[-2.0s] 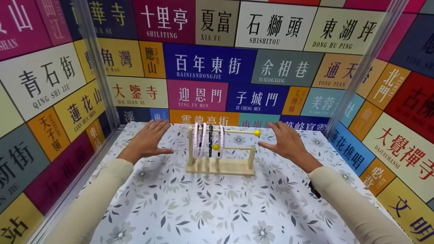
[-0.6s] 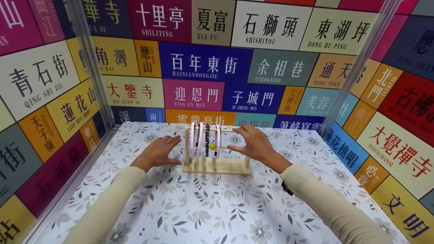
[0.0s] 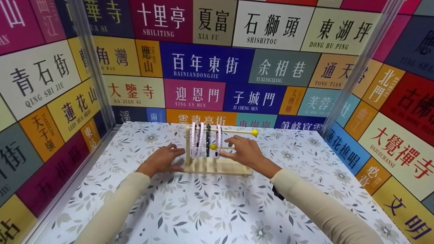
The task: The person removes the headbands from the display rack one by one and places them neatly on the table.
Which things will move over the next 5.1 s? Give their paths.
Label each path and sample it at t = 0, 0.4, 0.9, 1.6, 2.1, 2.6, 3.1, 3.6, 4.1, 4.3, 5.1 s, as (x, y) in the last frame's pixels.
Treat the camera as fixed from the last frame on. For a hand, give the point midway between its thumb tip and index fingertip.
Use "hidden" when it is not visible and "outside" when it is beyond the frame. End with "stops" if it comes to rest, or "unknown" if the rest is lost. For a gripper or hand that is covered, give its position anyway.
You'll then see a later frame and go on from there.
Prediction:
pink toothed headband: (220, 140) (220, 140) (220, 140) (220, 141) (221, 138) (229, 133) (232, 131) (240, 127) (252, 125) (257, 126) (264, 138)
right hand: (226, 146) (225, 150) (223, 153) (223, 154) (228, 149) (233, 144) (237, 141) (245, 138) (256, 135) (261, 136) (269, 147)

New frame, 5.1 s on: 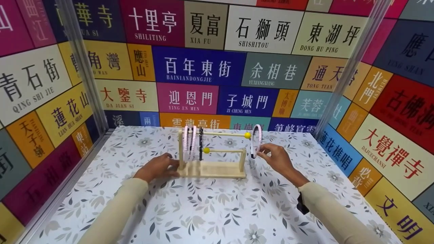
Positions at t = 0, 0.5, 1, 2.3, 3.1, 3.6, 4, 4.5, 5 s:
pink toothed headband: (256, 141) (253, 148) (253, 153) (260, 155) stops
right hand: (262, 149) (260, 154) (260, 156) (274, 163) (273, 162) (267, 159) (255, 155) (249, 149) (245, 148)

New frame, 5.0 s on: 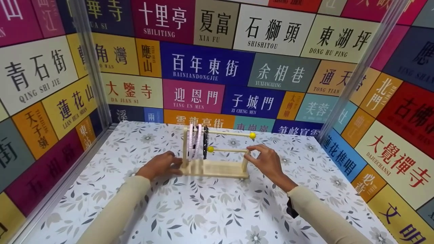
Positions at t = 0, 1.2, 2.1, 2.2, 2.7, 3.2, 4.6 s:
black toothed headband: (205, 142) (205, 142) (206, 141) (207, 140) (209, 138) (217, 134) (253, 125)
right hand: (250, 149) (213, 151) (210, 151) (211, 150) (215, 146) (223, 141) (261, 132)

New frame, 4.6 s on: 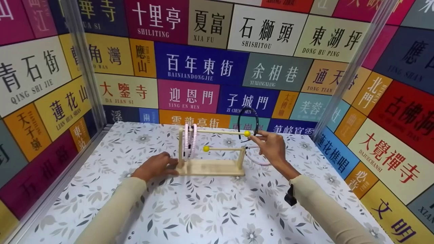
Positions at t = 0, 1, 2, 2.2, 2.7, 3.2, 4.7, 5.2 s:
black toothed headband: (248, 124) (258, 146) (259, 157) (259, 159) stops
right hand: (256, 131) (269, 149) (271, 159) (272, 160) (272, 163) (272, 163) (256, 147) (245, 143)

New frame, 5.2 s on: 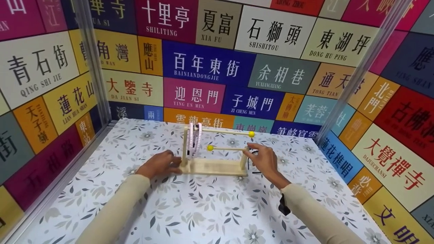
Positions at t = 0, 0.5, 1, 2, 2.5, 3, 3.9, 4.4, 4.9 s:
pink toothed headband: (199, 140) (199, 140) (199, 140) (199, 140) (198, 138) (200, 137) (214, 131) (228, 128) (243, 126)
right hand: (249, 144) (233, 142) (215, 144) (199, 150) (201, 147) (210, 141) (230, 135) (243, 133) (258, 132)

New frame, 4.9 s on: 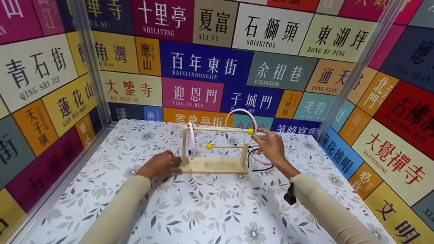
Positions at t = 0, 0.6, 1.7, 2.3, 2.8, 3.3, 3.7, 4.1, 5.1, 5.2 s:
pink toothed headband: (241, 124) (260, 124) (292, 157) (294, 162) (292, 168) stops
right hand: (257, 130) (275, 130) (309, 157) (310, 163) (310, 168) (310, 167) (305, 161) (292, 153) (250, 141) (247, 141)

